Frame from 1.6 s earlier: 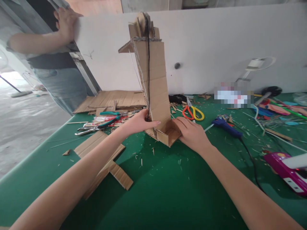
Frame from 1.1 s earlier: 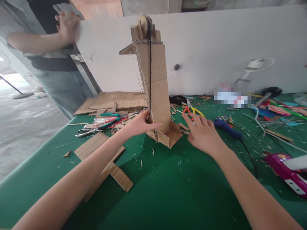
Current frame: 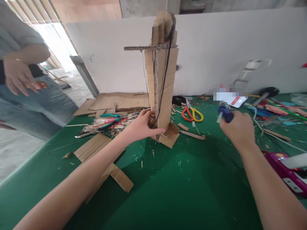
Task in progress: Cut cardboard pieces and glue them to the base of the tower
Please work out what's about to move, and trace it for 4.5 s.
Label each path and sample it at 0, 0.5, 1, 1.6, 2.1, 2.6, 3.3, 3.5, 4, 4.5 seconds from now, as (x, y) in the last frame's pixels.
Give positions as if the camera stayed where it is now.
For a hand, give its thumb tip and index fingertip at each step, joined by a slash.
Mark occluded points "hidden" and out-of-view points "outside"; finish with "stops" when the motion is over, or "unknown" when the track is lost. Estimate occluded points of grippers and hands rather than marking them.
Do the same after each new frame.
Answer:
blue hot glue gun: (225, 112) (200, 119) (191, 130) (185, 132) (182, 132) (182, 131) (184, 131) (184, 134) (180, 136) (184, 138)
left hand: (165, 130)/(156, 117) (155, 132)/(151, 113) (163, 110)/(152, 89) (166, 114)/(156, 104) stops
right hand: (223, 117)/(228, 115) (190, 124)/(187, 125) (186, 137)/(190, 143) (182, 138)/(181, 136) (180, 137)/(178, 138) (180, 136)/(178, 134) (180, 134)/(181, 136) (183, 137)/(181, 136) (181, 140)/(181, 141) (184, 142)/(186, 144)

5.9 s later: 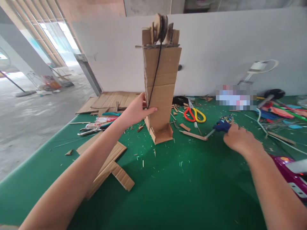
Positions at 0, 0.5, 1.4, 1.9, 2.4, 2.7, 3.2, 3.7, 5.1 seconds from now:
blue hot glue gun: (222, 127) (212, 121) (187, 123) (176, 120) stops
left hand: (157, 109)/(154, 97) (156, 107)/(157, 100) (156, 107)/(156, 102) (156, 107)/(156, 101) (156, 108)/(154, 102) (158, 114)/(153, 101) (157, 117)/(156, 106) (156, 117)/(157, 108) (141, 104)/(142, 101)
right hand: (226, 132)/(230, 127) (214, 127)/(216, 120) (191, 126)/(190, 121) (182, 123)/(180, 119) (187, 131)/(185, 133) (184, 132)/(186, 131) (169, 134)/(172, 138) (170, 135)/(173, 139) (174, 131)/(172, 131)

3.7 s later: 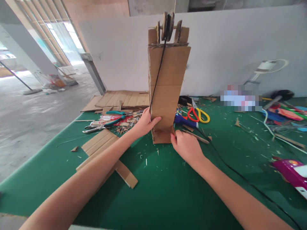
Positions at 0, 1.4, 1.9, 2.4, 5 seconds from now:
blue hot glue gun: (183, 121) (183, 121) (183, 121) (183, 121) (181, 140)
left hand: (160, 117)/(161, 108) (146, 103)/(147, 100) (157, 117)/(158, 105) (155, 119)/(158, 105) (156, 120)/(155, 105)
right hand: (174, 134)/(176, 139) (178, 130)/(176, 131) (177, 131)/(176, 131) (177, 131)/(175, 132) (183, 145)/(187, 146)

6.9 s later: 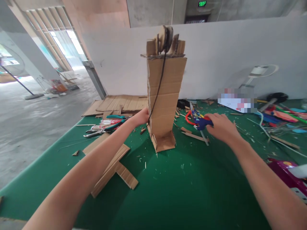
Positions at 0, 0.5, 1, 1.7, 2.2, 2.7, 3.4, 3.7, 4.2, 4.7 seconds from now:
blue hot glue gun: (201, 122) (198, 121) (193, 126) (202, 117) (221, 122) (218, 125) (223, 126) stops
black string: (159, 88) (159, 88) (159, 88) (156, 81) (153, 81) (152, 78) (154, 77) (157, 74) (143, 63) (160, 82)
left hand: (160, 118)/(163, 107) (158, 105)/(159, 104) unknown
right hand: (210, 124)/(205, 117) (208, 121)/(198, 114) (201, 126)/(192, 118) (210, 122)/(205, 111) (229, 130)/(228, 121) (223, 131)/(225, 124) (187, 123)/(194, 105) (160, 121)/(175, 98) (155, 115)/(175, 95) (158, 107)/(176, 97)

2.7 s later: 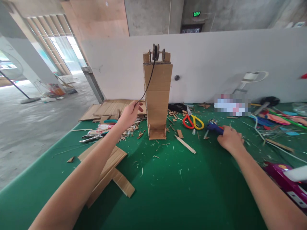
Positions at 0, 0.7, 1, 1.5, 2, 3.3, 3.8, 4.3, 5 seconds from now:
cardboard tower with pulley: (157, 94) (157, 94) (157, 96) (158, 96) (162, 93) stops
notched cardboard sheet: (107, 169) (107, 169) (107, 169) (107, 169) (107, 169) (107, 169) (107, 169) (107, 169) (129, 175)
black string: (148, 85) (149, 84) (150, 84) (137, 76) (153, 93) (155, 98) (156, 89) stops
left hand: (139, 103)/(143, 106) (135, 102)/(137, 101) (130, 101)/(133, 107) (114, 105)/(144, 92) (143, 128)/(154, 122) (152, 147)/(147, 139) (117, 150)/(120, 128) unknown
right hand: (220, 135)/(221, 127) (183, 127)/(190, 109) (157, 125)/(171, 103) (152, 119)/(171, 100) (155, 111)/(173, 101) (180, 131)/(181, 128) (181, 129)/(181, 123) (178, 132)/(178, 125) (177, 131)/(175, 125)

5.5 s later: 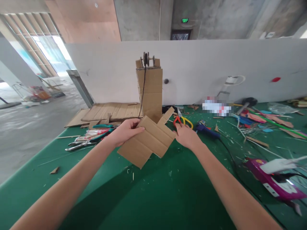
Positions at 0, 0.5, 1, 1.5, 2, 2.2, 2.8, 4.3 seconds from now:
red and yellow scissors: (182, 120) (180, 118) (178, 116) (186, 136) (180, 140) (177, 142) (176, 143) (176, 146)
notched cardboard sheet: (147, 139) (145, 132) (145, 136) (135, 119) (125, 111) (132, 118) (133, 119) (139, 124)
left hand: (146, 129)/(148, 127) (141, 122)/(141, 118) (142, 127)/(144, 124) (126, 112)/(128, 107) (113, 105)/(114, 100) (121, 110)/(123, 104) (123, 111)/(123, 104) (129, 117)/(129, 106)

